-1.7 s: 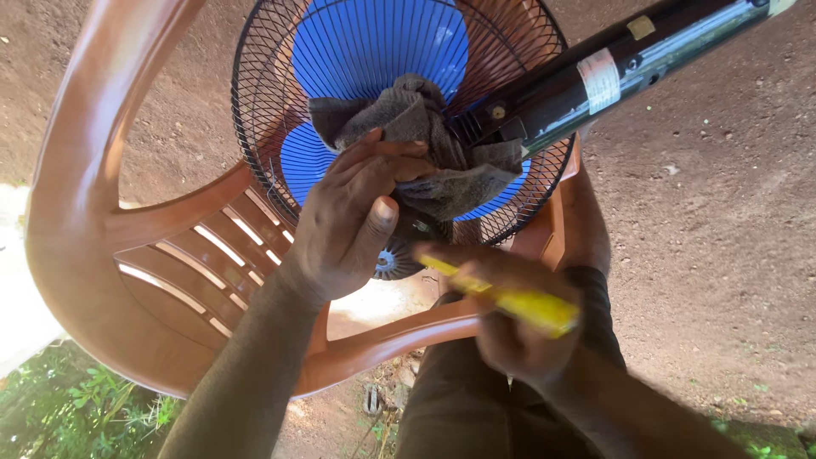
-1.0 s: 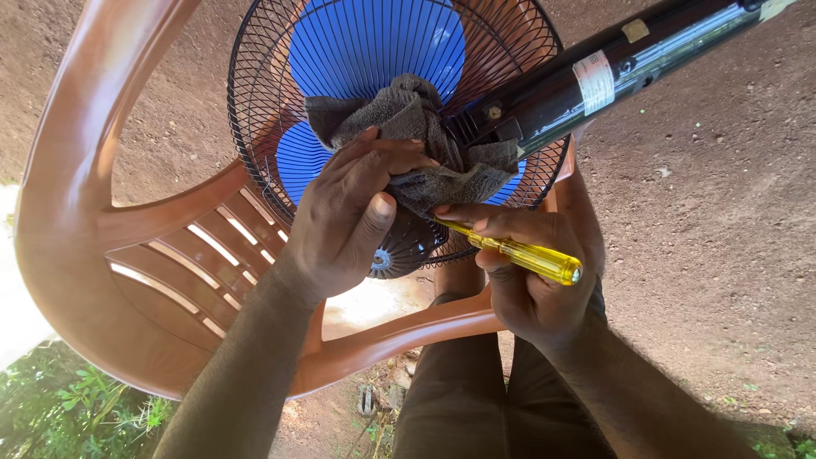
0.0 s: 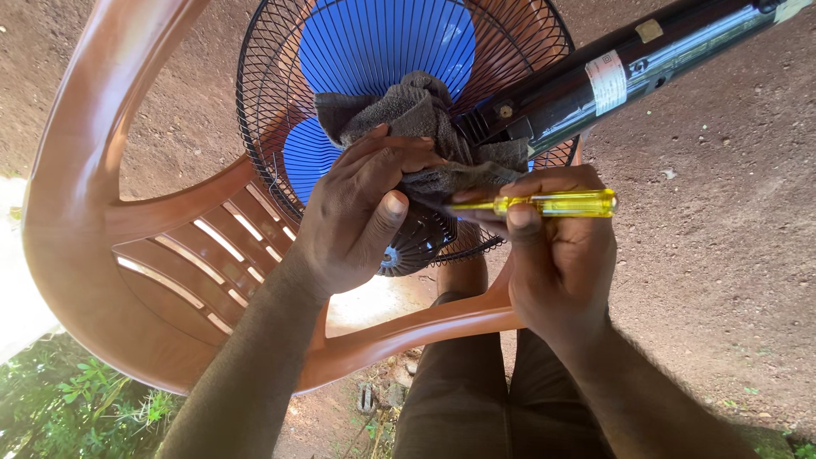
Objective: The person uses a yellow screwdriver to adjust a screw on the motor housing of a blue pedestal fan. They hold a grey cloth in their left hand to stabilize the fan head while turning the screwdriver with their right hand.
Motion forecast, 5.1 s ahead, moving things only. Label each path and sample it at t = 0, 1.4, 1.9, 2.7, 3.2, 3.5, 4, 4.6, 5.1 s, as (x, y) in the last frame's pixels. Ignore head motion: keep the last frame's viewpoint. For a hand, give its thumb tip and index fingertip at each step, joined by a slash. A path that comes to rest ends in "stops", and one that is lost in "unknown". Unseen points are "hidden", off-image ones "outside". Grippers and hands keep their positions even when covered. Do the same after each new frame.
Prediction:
yellow screwdriver: (538, 204) (520, 262) (551, 215) (539, 217) (550, 230) (487, 313) (551, 205) (547, 235) (532, 268)
left hand: (401, 195)/(428, 153) (403, 192)/(433, 160) (416, 205)/(431, 172) (409, 211)/(430, 162) (407, 209)/(433, 155) stops
right hand: (498, 219)/(502, 199) (491, 245)/(487, 227) (539, 216)/(528, 201) (512, 220)/(511, 201) (524, 231)/(518, 211) (448, 290)/(471, 266) (549, 207)/(530, 197) (523, 233)/(518, 212) (500, 256)/(505, 235)

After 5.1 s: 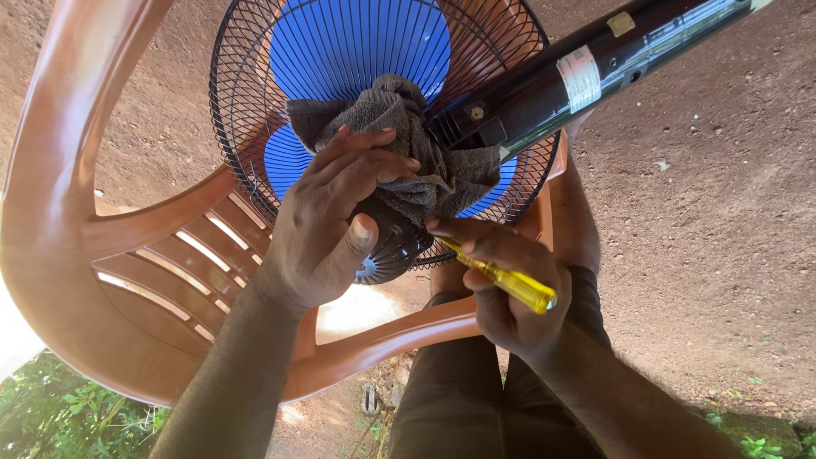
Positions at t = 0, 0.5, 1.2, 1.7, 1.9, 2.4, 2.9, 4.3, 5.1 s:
yellow screwdriver: (501, 275) (511, 252) (535, 232) (522, 232) (524, 224) (514, 252) (520, 235) (509, 226) (506, 275)
left hand: (373, 227)/(403, 169) (368, 227)/(399, 169) (375, 214)/(403, 169) (382, 213)/(406, 170) (379, 212)/(405, 170) (376, 215)/(403, 171) (375, 216)/(404, 168) (405, 226)/(412, 202) (420, 228)/(418, 203)
right hand: (471, 264)/(474, 244) (486, 250)/(481, 232) (526, 242)/(513, 228) (514, 238)/(499, 216) (520, 230)/(504, 212) (493, 257)/(486, 233) (506, 236)/(495, 219) (486, 233)/(485, 219) (480, 267)/(482, 249)

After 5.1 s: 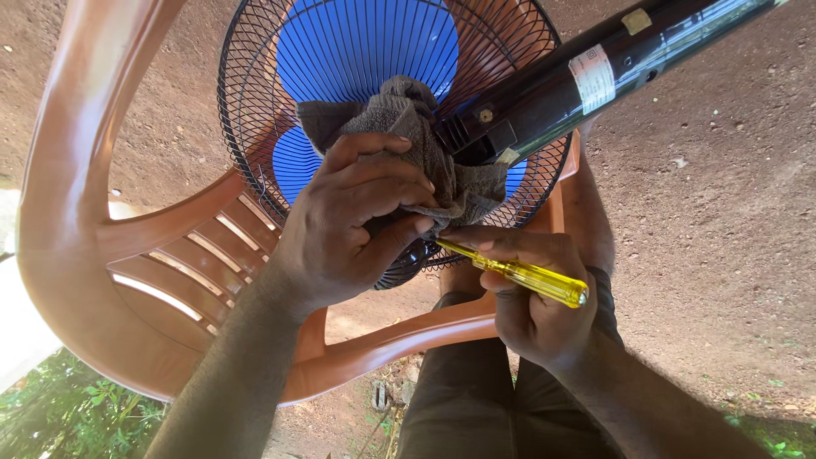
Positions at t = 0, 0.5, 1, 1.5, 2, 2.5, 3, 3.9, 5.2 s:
yellow screwdriver: (520, 274) (534, 258) (535, 230) (540, 227) (532, 223) (520, 281) (466, 334) (526, 236) (506, 308)
left hand: (429, 225)/(427, 199) (443, 218)/(435, 201) (440, 218)/(430, 197) (439, 214)/(430, 192) (438, 217)/(429, 193) (431, 213)/(431, 199) (433, 226)/(432, 210) (432, 239)/(410, 207) (427, 237)/(409, 212)
right hand: (493, 266)/(495, 247) (511, 252)/(512, 231) (518, 238)/(515, 221) (536, 237)/(521, 208) (529, 235)/(512, 214) (483, 271)/(490, 248) (425, 304)/(453, 279) (494, 241)/(492, 227) (480, 270)/(482, 255)

